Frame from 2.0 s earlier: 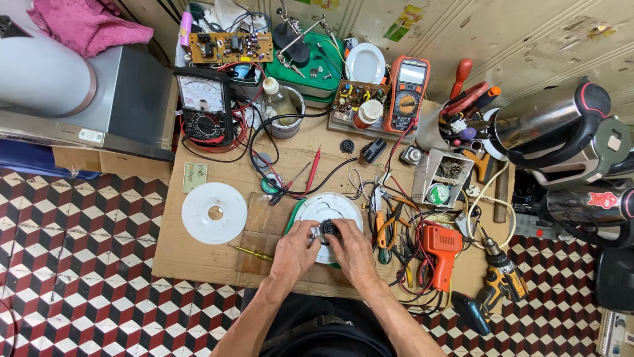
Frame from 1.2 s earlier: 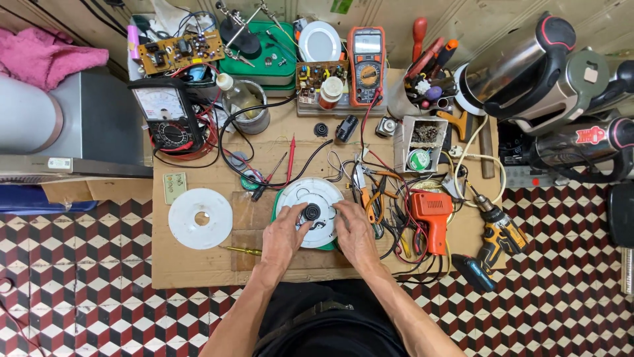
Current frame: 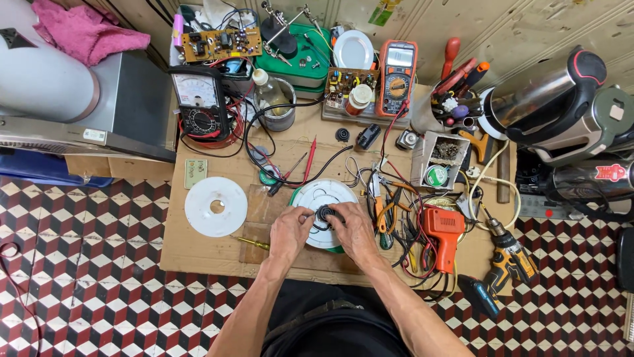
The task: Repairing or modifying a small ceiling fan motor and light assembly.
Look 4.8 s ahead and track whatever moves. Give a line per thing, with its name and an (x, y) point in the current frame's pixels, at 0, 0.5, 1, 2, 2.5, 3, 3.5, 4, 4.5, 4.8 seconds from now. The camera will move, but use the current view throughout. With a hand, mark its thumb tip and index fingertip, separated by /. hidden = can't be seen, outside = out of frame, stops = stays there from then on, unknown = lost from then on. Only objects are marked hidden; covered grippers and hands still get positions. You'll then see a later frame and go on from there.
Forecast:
white round plastic base with wires: (325, 212) (325, 212) (315, 213) (325, 229) (328, 233) (327, 236) (328, 241) stops
black round connector: (324, 213) (323, 213) (316, 213) (326, 227) (327, 234) (329, 234) (332, 239) (335, 238) (336, 242) (338, 243)
left hand: (313, 218)/(310, 213) (295, 199)/(289, 196) (283, 207)/(282, 204) (301, 238)/(301, 225) (322, 240)/(322, 230) (324, 236)/(324, 229) (329, 237)/(324, 233) (333, 237)/(328, 230) (336, 242)/(330, 231) (335, 247)/(331, 235)
right hand: (329, 218)/(332, 207) (327, 218)/(330, 207) (323, 220)/(328, 204) (347, 248)/(356, 236) (357, 252)/(368, 234) (340, 273)/(353, 256) (338, 261)/(341, 255) (335, 260)/(339, 258) (336, 263)/(340, 261) (337, 264)/(343, 262)

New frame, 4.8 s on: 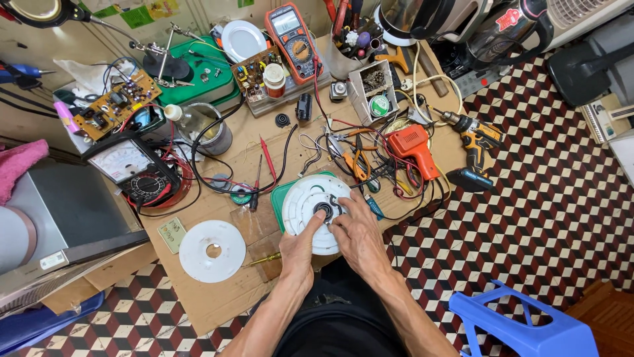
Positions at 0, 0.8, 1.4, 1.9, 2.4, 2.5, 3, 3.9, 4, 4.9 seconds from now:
right hand: (333, 229)/(336, 224) (352, 236)/(353, 228) (353, 232)/(353, 225) (334, 234)/(339, 225) (355, 228)/(351, 226) (355, 232)/(352, 225) (342, 237)/(340, 231) (340, 240)/(340, 229) (336, 242)/(340, 228) (353, 221)/(349, 225)

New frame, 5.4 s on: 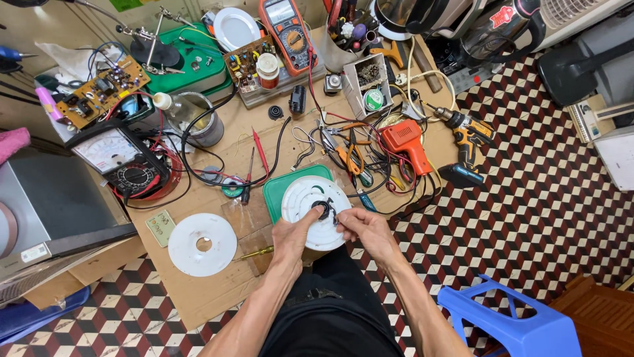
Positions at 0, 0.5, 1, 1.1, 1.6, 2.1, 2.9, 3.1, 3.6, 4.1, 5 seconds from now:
white round plastic base with wires: (317, 212) (317, 214) (316, 213) (317, 212) (303, 204) (301, 196) stops
black round connector: (320, 210) (318, 212) (317, 211) (318, 210) (303, 203) (302, 192) (302, 195) (302, 191) (301, 195) (301, 195) (295, 197)
left hand: (320, 209)/(313, 205) (316, 213)/(310, 204) (313, 212)/(306, 207) (314, 211)/(308, 206) (301, 204)/(293, 197) (298, 200)/(280, 171) (302, 207)/(300, 188) (305, 202)/(298, 186) (302, 205)/(297, 188) (301, 206)/(298, 188) (299, 207)/(292, 192)
right hand: (343, 216)/(336, 219) (340, 220)/(335, 224) (337, 225)/(331, 225) (335, 223)/(332, 225) (317, 217)/(318, 214) (310, 209)/(312, 207) stops

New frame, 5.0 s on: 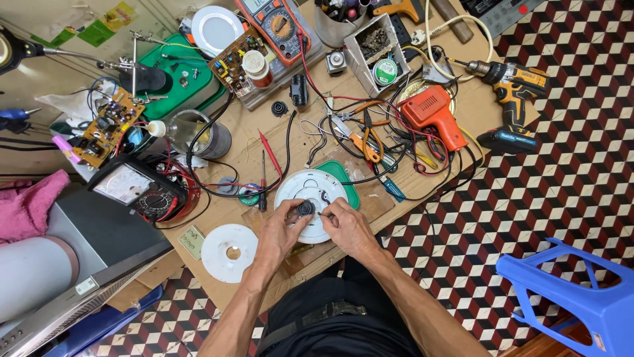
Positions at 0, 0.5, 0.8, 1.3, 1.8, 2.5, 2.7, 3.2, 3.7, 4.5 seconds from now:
black round connector: (305, 208) (306, 210) (306, 211) (305, 210) (304, 209) (300, 216) (312, 231) (303, 216) stops
left hand: (310, 219)/(301, 203) (311, 221)/(302, 203) (310, 222)/(302, 204) (310, 219)/(302, 203) (310, 219)/(300, 203) (309, 225)/(296, 206) (321, 239)/(310, 220) (310, 223)/(300, 202) stops
right hand: (322, 219)/(326, 217) (321, 220)/(325, 217) (321, 221)/(325, 218) (321, 220)/(323, 214) (319, 219)/(320, 211) (320, 225)/(321, 218) (331, 236)/(332, 229) (320, 224)/(320, 217) (317, 218)/(316, 211) (316, 221)/(314, 211)

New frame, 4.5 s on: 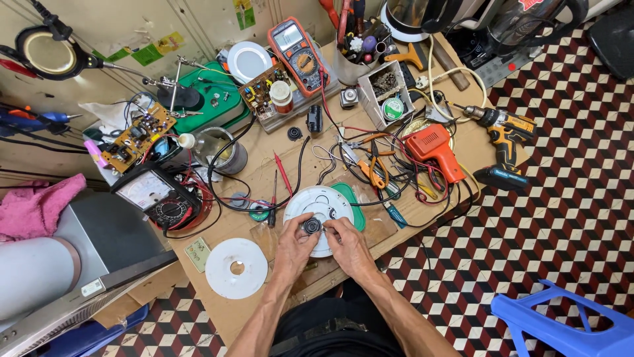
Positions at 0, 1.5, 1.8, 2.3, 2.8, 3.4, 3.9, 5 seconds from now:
black round connector: (311, 226) (321, 214) (320, 220) (323, 226) (329, 233) (333, 235) stops
left hand: (318, 233)/(313, 216) (328, 217)/(320, 211) (328, 225)/(320, 214) (329, 233)/(321, 219) (334, 243)/(327, 225) (338, 246)/(330, 230) stops
right hand: (327, 234)/(326, 224) (343, 229)/(340, 228) (341, 229)/(336, 227) (345, 234)/(337, 233) (348, 229)/(340, 229) stops

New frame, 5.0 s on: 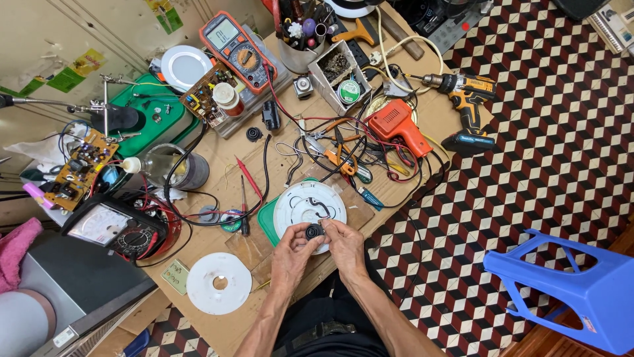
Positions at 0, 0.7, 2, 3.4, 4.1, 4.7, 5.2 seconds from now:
black round connector: (314, 232) (315, 231) (317, 232) (303, 235) (299, 232) (296, 221) (293, 221)
left hand: (321, 239)/(311, 226) (321, 241)/(313, 225) (323, 244)/(315, 229) (315, 230)/(313, 226) (311, 225)/(309, 222) (287, 206)/(293, 206) (298, 204)/(291, 207)
right hand: (325, 223)/(318, 224) (328, 224)/(320, 224) (330, 223)/(323, 225) (327, 225)/(322, 230) (322, 224)/(318, 236) (296, 148)/(295, 142) (288, 145)/(290, 145)

